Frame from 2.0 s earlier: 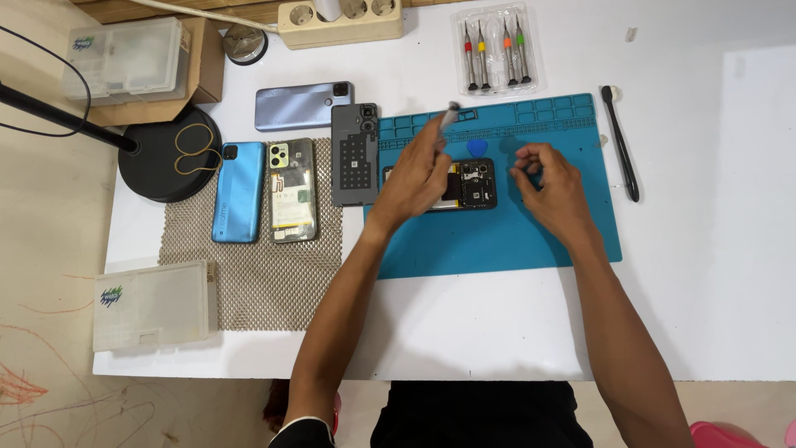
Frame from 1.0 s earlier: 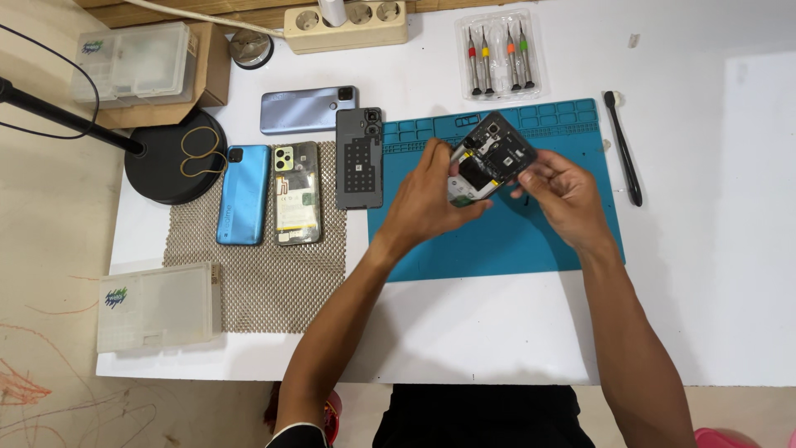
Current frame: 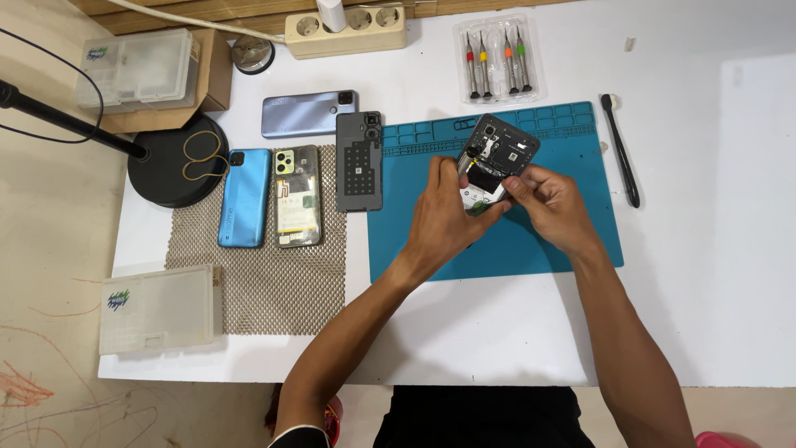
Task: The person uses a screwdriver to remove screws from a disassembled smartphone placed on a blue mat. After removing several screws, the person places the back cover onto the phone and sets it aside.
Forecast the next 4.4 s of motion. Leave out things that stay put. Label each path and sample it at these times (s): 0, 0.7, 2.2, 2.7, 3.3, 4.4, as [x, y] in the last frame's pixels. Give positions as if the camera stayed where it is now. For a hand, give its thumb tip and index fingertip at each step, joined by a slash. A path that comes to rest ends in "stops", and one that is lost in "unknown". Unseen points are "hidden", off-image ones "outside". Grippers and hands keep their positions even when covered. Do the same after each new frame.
black smartphone body: [486, 178] [496, 175] [458, 197] [457, 198] [453, 201] [448, 205]
black phone back cover: [359, 162] [359, 162] [359, 162] [359, 162] [359, 162] [429, 165]
silver screwdriver with blue band: hidden [449, 168] [393, 129] [421, 136] [411, 146] [411, 146]
left hand: [506, 207]/[461, 183] [486, 196]/[463, 182] [420, 142]/[401, 151] [411, 146]/[420, 132] [411, 140]/[403, 118] [433, 192]/[430, 153]
right hand: [510, 181]/[499, 185] [519, 168]/[509, 178] [483, 215]/[511, 169] [483, 212]/[512, 183] [483, 213]/[509, 184] [506, 181]/[504, 172]

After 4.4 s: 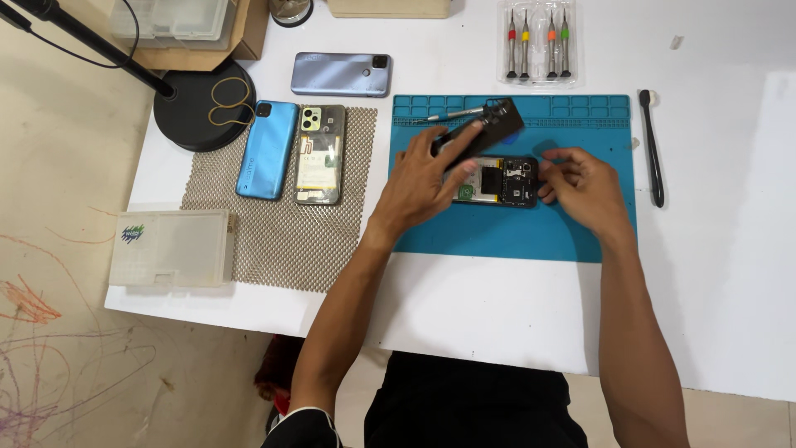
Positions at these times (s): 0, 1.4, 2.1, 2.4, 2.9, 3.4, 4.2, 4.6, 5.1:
black smartphone body: [485, 182] [493, 188] [518, 162] [522, 168] [514, 166] [499, 153] [505, 138] [521, 152] [532, 158]
black phone back cover: [475, 137] [495, 183] [516, 163] [520, 169] [513, 167] [498, 154] [503, 139] [519, 151] hidden
left hand: [472, 167]/[476, 126] [490, 206]/[493, 150] [513, 170]/[502, 158] [495, 164]/[508, 164] [497, 166]/[504, 162] [484, 155]/[485, 156] [498, 173]/[494, 139] [516, 191]/[515, 149] [540, 220]/[528, 156]
right hand: [545, 167]/[543, 158] [513, 218]/[539, 158] [545, 162]/[538, 176] [550, 159]/[542, 175] [529, 161]/[535, 187] [507, 173]/[495, 175] [514, 165]/[535, 133] [513, 173]/[542, 125] [535, 173]/[548, 125]

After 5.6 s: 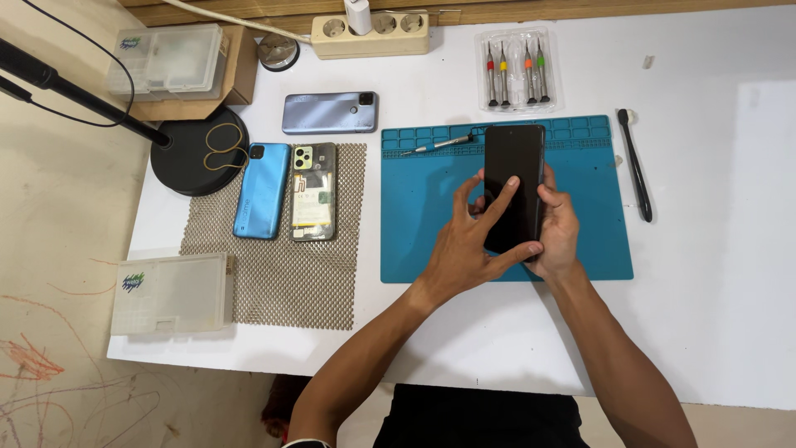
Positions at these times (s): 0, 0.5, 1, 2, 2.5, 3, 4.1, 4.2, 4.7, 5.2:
black smartphone body: [514, 188] [511, 189] [497, 174] [508, 181] [428, 118] [412, 99] [412, 108] stops
black phone back cover: hidden hidden hidden [508, 181] [428, 118] [412, 99] [412, 108] stops
silver screwdriver with blue band: [439, 146] [439, 146] [439, 146] [439, 146] [439, 146] [439, 146] [448, 163] [447, 165] [452, 191] [432, 202]
left hand: [537, 259]/[515, 182] [526, 238]/[475, 167] [481, 198]/[481, 171] [510, 225]/[502, 181] [456, 149]/[418, 114] [441, 121]/[403, 92] [441, 165]/[442, 149] [434, 165]/[439, 157] [441, 192]/[442, 188] [434, 206]/[426, 199]
right hand: [543, 185]/[520, 150] [545, 187]/[522, 153] [516, 184]/[502, 175] [495, 211]/[490, 187] [468, 212]/[465, 195] [471, 214]/[465, 202] [469, 217]/[464, 206] [468, 217]/[463, 206] [470, 217]/[466, 196] [458, 216]/[458, 192]

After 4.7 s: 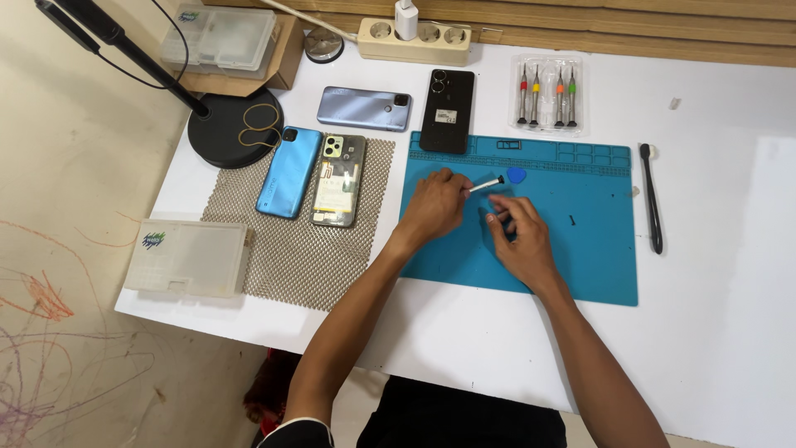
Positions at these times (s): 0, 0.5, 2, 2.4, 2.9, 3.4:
silver screwdriver with blue band: [479, 187] [460, 194] [384, 185] stops
smartphone with transparent back: [338, 180] [338, 180] [356, 156] [463, 171] [493, 187] [494, 190]
left hand: [464, 192]/[465, 189] [456, 203]/[449, 196] [342, 167]/[341, 162] [443, 188]/[452, 174] [476, 204]/[485, 185] [480, 214]/[487, 194]
right hand: [489, 219]/[488, 199] [478, 216]/[480, 194] [368, 182]/[377, 160] [481, 185]/[488, 164] [506, 204]/[510, 188] [476, 229]/[508, 173]

